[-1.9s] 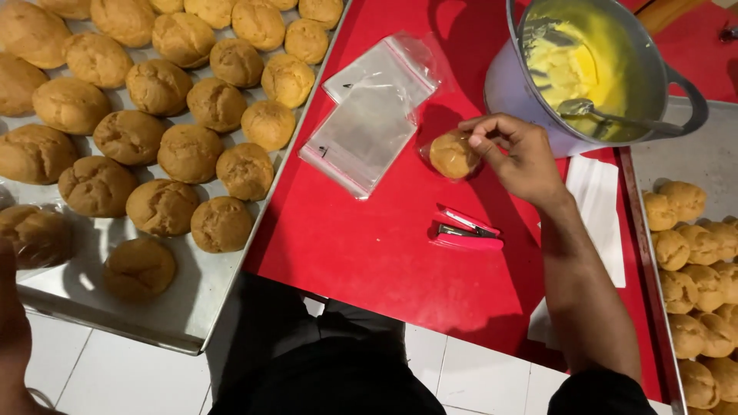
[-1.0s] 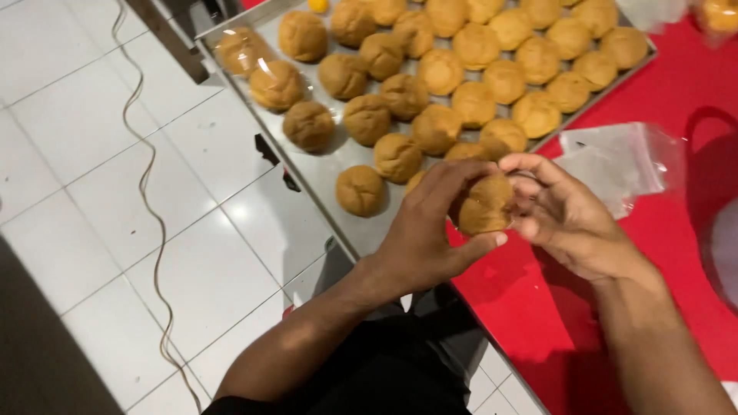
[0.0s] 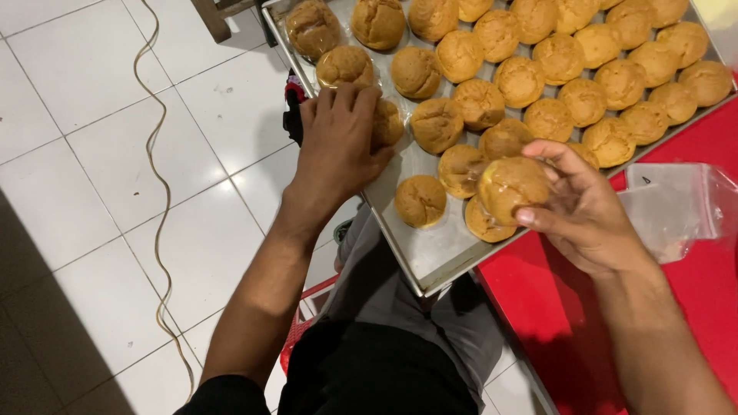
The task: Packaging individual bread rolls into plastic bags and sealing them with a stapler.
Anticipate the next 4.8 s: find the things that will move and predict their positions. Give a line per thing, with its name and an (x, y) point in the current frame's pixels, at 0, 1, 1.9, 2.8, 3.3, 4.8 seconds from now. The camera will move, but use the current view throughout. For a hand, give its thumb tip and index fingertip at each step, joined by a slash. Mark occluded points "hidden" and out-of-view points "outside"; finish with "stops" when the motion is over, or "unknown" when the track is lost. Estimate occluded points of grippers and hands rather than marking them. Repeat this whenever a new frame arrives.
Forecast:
plastic-wrapped golden bread roll: (514, 189) (587, 249) (591, 247) (588, 241) (587, 242) (448, 164)
plastic-wrapped brown bread roll: (381, 122) (493, 201) (509, 220) (508, 217) (502, 218) (375, 116)
left hand: (391, 158)/(379, 95) (509, 233)/(501, 171) (517, 262)/(530, 194) (518, 258)/(532, 190) (512, 257)/(523, 190) (391, 149)/(371, 96)
right hand: (519, 220)/(527, 155) (590, 291)/(586, 208) (614, 266)/(577, 210) (611, 261)/(574, 202) (606, 263)/(574, 204) (445, 197)/(435, 129)

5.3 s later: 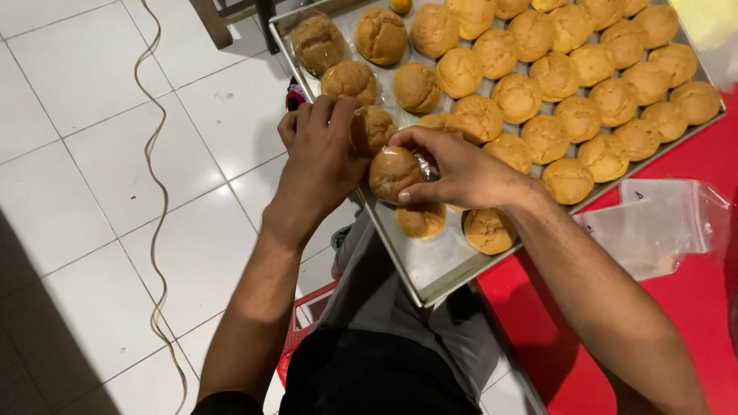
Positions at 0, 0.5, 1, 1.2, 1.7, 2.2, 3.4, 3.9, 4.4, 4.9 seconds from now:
unwrapped round bread roll: (421, 216) (421, 216) (421, 216) (421, 216) (421, 216) (421, 216) (424, 224) (432, 236) stops
left hand: (363, 168)/(361, 110) (353, 156)/(350, 139) (343, 142)/(339, 148) (342, 141)/(339, 144) (372, 189)/(355, 177) (361, 186)/(356, 174) (413, 194)/(375, 160) (413, 210)/(378, 174) (420, 201)/(381, 155) (425, 204)/(380, 169)
right hand: (399, 202)/(386, 150) (402, 193)/(395, 151) (385, 120)/(384, 118) (393, 119)/(388, 111) (416, 195)/(406, 145) (408, 158)/(403, 151) (414, 247)/(432, 215) (437, 275)/(443, 218) (478, 163)/(476, 148) (440, 138)/(437, 122)

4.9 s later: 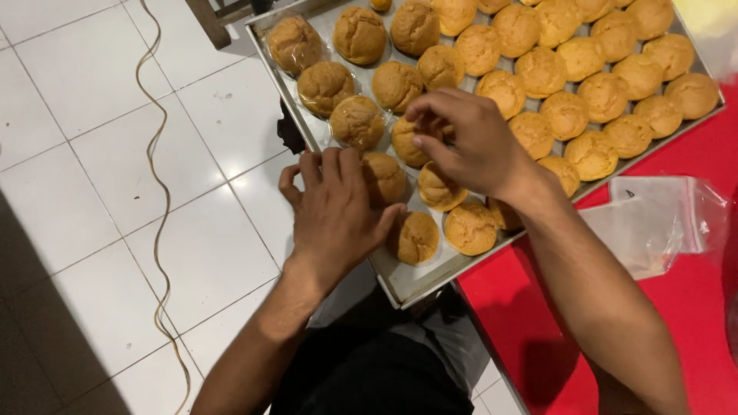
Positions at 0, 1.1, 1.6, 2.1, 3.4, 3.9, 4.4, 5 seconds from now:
plastic-wrapped golden bread roll: (381, 179) (386, 182) (394, 190) (394, 190) (382, 175) stops
pack of clear plastic bags: (630, 239) (630, 239) (630, 239) (630, 239) (630, 239) (630, 239) (631, 238) (608, 250)
left hand: (403, 206)/(356, 171) (402, 212)/(361, 162) (429, 210)/(400, 170) (442, 205)/(416, 172) (384, 200)/(363, 170) (390, 198)/(367, 178) (454, 262)/(478, 250) (595, 366)/(592, 347)
right hand: (413, 140)/(410, 124) (364, 134)/(361, 104) unknown

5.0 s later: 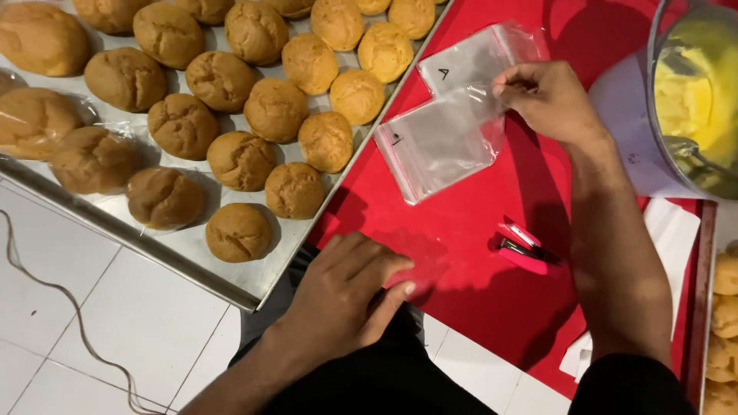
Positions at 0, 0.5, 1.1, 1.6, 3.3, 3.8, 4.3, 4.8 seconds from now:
pack of clear plastic bags: (439, 143) (463, 151) (464, 176) (459, 174) (449, 168) stops
single clear plastic bag: hidden hidden hidden hidden hidden (483, 28) (316, 163) (380, 277)
left hand: (416, 283)/(410, 265) (439, 210)/(403, 145) (426, 203)/(418, 148) (430, 203)/(409, 151) (408, 29)/(394, 5) (270, 120)/outside (255, 187)/(279, 178) (364, 250)/(350, 246)
right hand: (499, 92)/(494, 96) (517, 118)/(528, 97) (506, 165)/(520, 147) (501, 153)/(519, 137) unknown

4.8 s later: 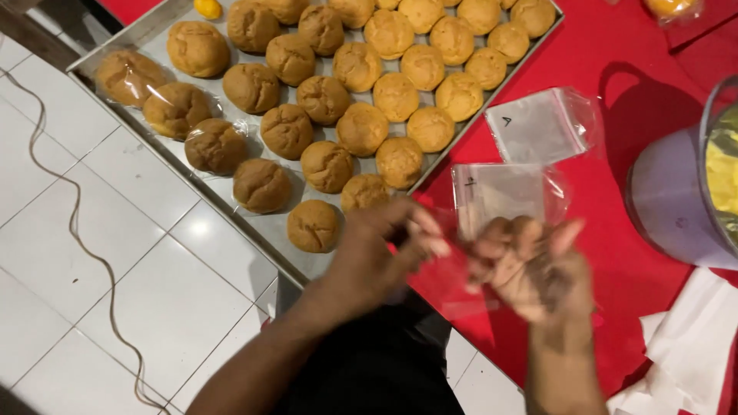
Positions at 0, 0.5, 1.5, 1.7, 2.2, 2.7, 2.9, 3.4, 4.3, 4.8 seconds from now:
single clear plastic bag: (458, 274) (471, 304) (472, 247) (460, 247) (418, 206) (374, 199) (355, 197) (251, 211) (238, 208) (271, 185)
left hand: (450, 247)/(437, 242) (474, 270)/(460, 260) (458, 230)/(465, 215) (452, 237)/(467, 210) (431, 243)/(467, 174) (367, 242)/(406, 145) (348, 242)/(374, 135) (140, 193)/(170, 109) (123, 166)/(164, 105) (202, 185)/(237, 94)
right hand: (574, 222)/(520, 260) (511, 285)/(473, 259) (527, 268)/(510, 255) (508, 245)/(495, 228) (509, 259)/(442, 199) (484, 248)/(407, 190) (461, 245)/(379, 191) (415, 295)/(370, 258) (297, 262)/(314, 197) (338, 213)/(341, 211)

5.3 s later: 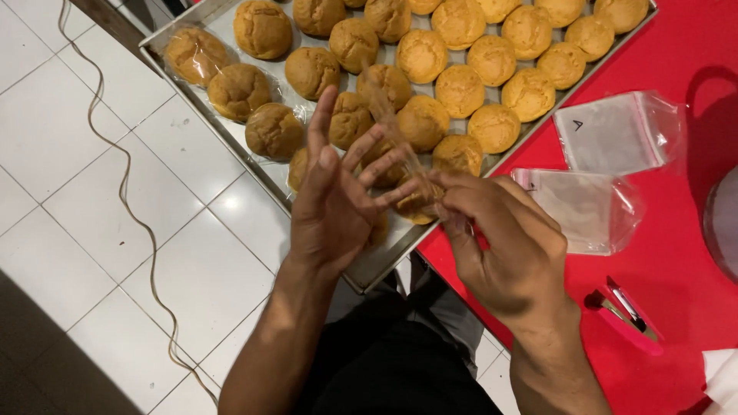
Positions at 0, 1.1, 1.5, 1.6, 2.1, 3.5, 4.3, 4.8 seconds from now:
single clear plastic bag: (404, 150) (446, 189) (440, 186) (439, 186) (435, 199) (442, 198) stops
left hand: (336, 157)/(331, 88) (436, 157)/(427, 142) (411, 137)/(410, 137) (412, 142)/(414, 141) (405, 152)/(415, 129) (407, 157)/(406, 133) (408, 166)/(402, 143) (379, 146)/(392, 128)
right hand: (440, 199)/(443, 201) (480, 190)/(541, 213) (437, 245)/(468, 221) (436, 240)/(470, 207) (408, 241)/(425, 191) (389, 241)/(407, 173) (392, 243)/(451, 154) (396, 247)/(454, 160)

